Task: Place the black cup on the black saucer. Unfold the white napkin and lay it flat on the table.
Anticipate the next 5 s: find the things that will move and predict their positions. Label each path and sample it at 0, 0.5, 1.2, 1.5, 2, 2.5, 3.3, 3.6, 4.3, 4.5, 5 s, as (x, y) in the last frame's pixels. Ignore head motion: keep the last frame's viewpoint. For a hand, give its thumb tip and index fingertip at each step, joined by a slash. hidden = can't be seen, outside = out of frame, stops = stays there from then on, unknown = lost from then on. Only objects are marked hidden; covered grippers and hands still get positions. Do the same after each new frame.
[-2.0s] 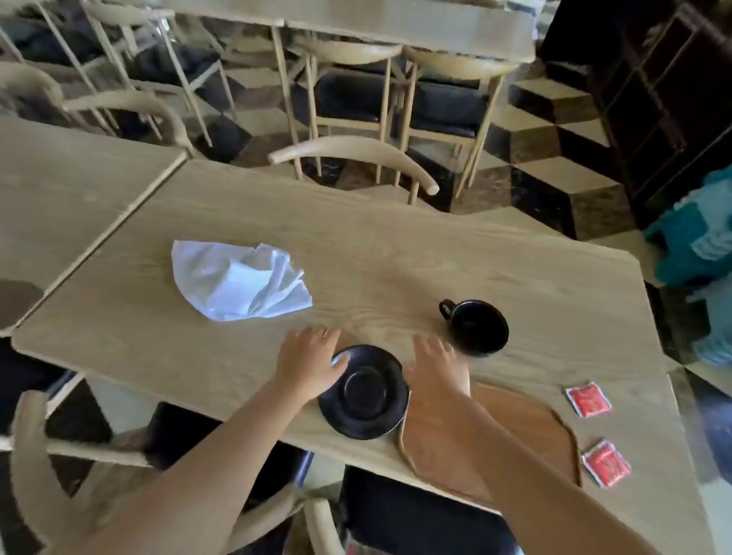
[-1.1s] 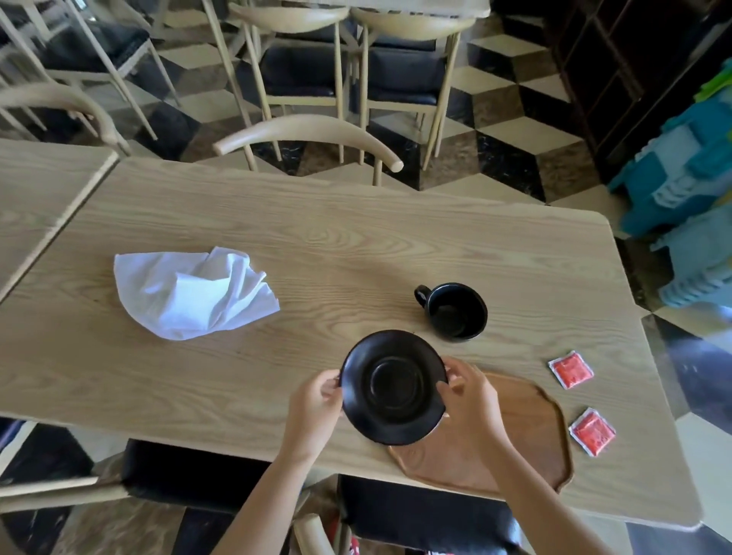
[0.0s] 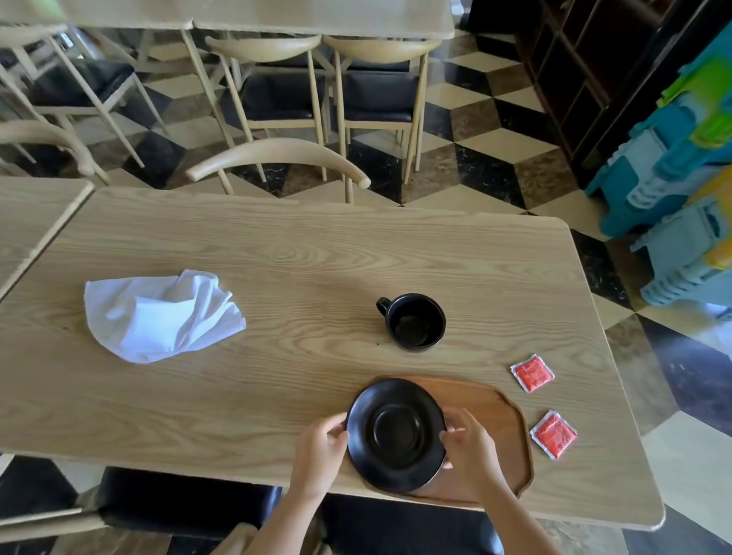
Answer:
black cup: (414, 322) (414, 322) (408, 328) (407, 331) (405, 413) (398, 428) stops
left hand: (345, 436)/(347, 415) (372, 361)/(404, 323) (386, 330)/(368, 308) (378, 338)/(371, 320) (370, 415)/(366, 390) (365, 432)/(361, 407) (365, 431)/(346, 386) (334, 436)/(336, 423) outside outside outside
right hand: (444, 436)/(437, 412) (439, 371)/(423, 328) (427, 336)/(437, 311) (434, 343)/(433, 314) (433, 430)/(434, 395) (426, 439)/(428, 410) (436, 427)/(437, 410) (395, 437)/(397, 424) (193, 527)/(196, 488) (143, 531)/(149, 485) (38, 482)/(58, 432)

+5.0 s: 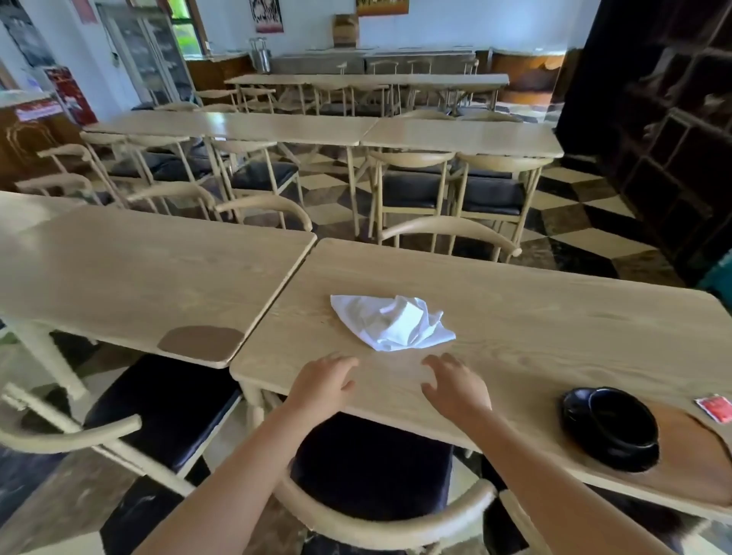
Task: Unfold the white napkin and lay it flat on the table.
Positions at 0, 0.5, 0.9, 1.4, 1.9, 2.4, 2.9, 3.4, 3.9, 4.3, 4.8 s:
white cloth napkin: (391, 323) (391, 323) (391, 318) (411, 296) (406, 259) (360, 263) (371, 265) (404, 285) (414, 207) (420, 209) (416, 314)
left hand: (353, 375)/(355, 362) (367, 332)/(368, 311) (398, 323)/(401, 309) (382, 275)/(379, 272) (394, 216)/(399, 215) (391, 172)/(386, 182) (349, 182)/(349, 192) (331, 247)/(331, 246) (361, 121)/(356, 134) (346, 196)/(351, 202) (355, 355)/(354, 363)
right hand: (424, 377)/(423, 354) (423, 333)/(429, 296) (409, 311)/(408, 308) (419, 236)/(419, 243) (424, 179)/(415, 176) (396, 178)/(413, 191) (402, 220)/(397, 220) (433, 226)/(433, 226) (507, 135)/(505, 139) (505, 208)/(501, 215) (480, 383)/(474, 377)

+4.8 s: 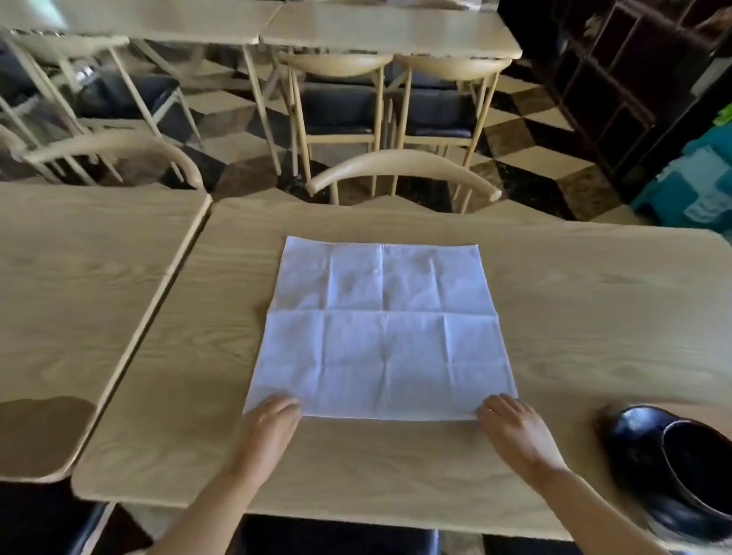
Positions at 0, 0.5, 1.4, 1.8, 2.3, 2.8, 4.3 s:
white cloth napkin: (383, 324) (384, 366) (384, 387) stops
left hand: (298, 414)/(298, 420) (287, 470)/(291, 463) (364, 452)/(363, 408) (289, 425)/(266, 388) (404, 426)/(413, 380) (332, 330)/(328, 293) (339, 328)/(326, 293)
right hand: (492, 424)/(485, 422) (501, 478)/(491, 473) (408, 447)/(411, 405) (471, 445)/(482, 405) (471, 446)/(479, 406) (468, 441)/(481, 405) (457, 330)/(463, 295)

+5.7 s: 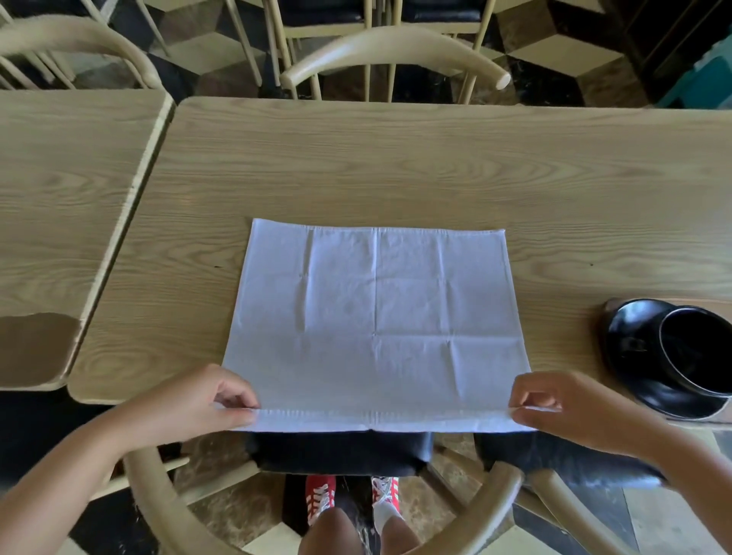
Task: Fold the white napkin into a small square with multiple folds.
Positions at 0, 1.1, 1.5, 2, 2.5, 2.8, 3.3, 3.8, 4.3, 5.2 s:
white cloth napkin: (376, 332) (375, 295) (378, 292) (381, 321) (381, 321) (381, 321) (381, 321) (381, 321) (381, 321) (387, 324)
left hand: (268, 420)/(263, 427) (281, 243)/(285, 247) (289, 235)/(289, 235) (313, 252)/(307, 226) (340, 305)/(333, 270) (306, 305)/(294, 273) (377, 343)/(369, 306) (319, 366)/(307, 320) (374, 346)/(358, 305) (426, 373)/(414, 330)
right hand: (507, 416)/(516, 424) (469, 245)/(472, 246) (472, 242)/(469, 237) (462, 253)/(465, 230) (429, 295)/(437, 262) (461, 288)/(475, 260) (388, 345)/(398, 308) (476, 362)/(468, 319) (503, 351)/(513, 318) (526, 340)/(529, 343)

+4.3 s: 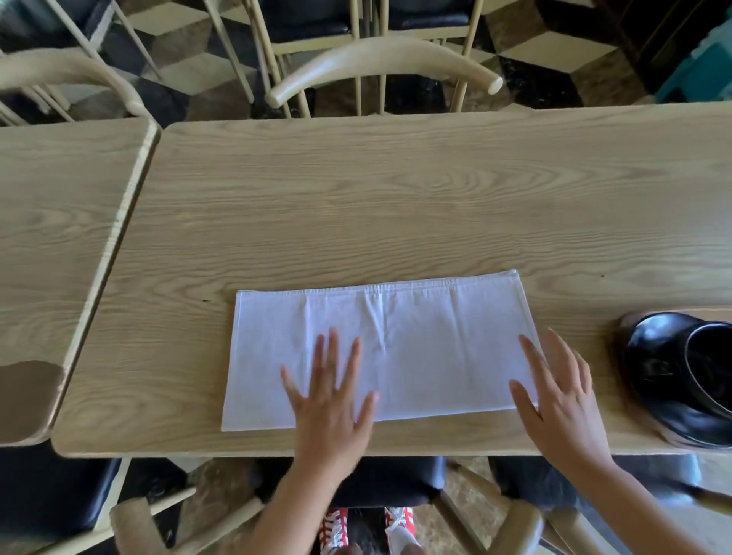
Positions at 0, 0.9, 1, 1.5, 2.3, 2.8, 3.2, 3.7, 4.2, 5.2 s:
white cloth napkin: (382, 351) (387, 353) (388, 354) (356, 365) (322, 365) (313, 367) (313, 367) (313, 367) (313, 367) (387, 383)
left hand: (373, 382)/(354, 336) (432, 404)/(416, 357) (438, 401)/(419, 360) (412, 293)/(407, 304) (250, 348)/(243, 355) (243, 352)/(237, 331) (298, 345)/(282, 309) (360, 340)/(342, 298) (366, 424)/(362, 371) (303, 401)/(325, 388)
right hand: (514, 379)/(522, 340) (538, 365)/(542, 369) (539, 357)/(541, 360) (417, 352)/(416, 355) (258, 437)/(253, 432) (291, 340)/(298, 302) (328, 335)/(335, 295) (437, 344)/(458, 304) (430, 413)/(439, 368) (477, 395)/(449, 386)

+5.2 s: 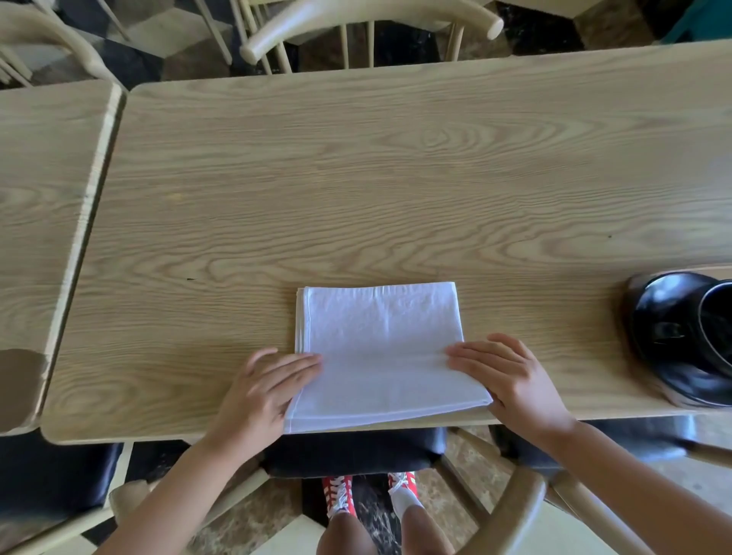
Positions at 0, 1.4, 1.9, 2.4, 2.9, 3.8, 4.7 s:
white cloth napkin: (385, 357) (382, 318) (382, 318) (382, 318) (390, 321) (397, 355) (384, 312)
left hand: (298, 379)/(321, 364) (377, 323)/(363, 279) (349, 315)/(326, 278) (342, 319)/(327, 278) (392, 360)/(377, 310) (377, 420)/(384, 366) (347, 324)/(354, 343)
right hand: (478, 364)/(449, 357) (460, 320)/(464, 337) (392, 310)/(400, 271) (443, 317)/(451, 273) (445, 328)/(461, 295) (443, 410)/(436, 411) (413, 323)/(417, 332)

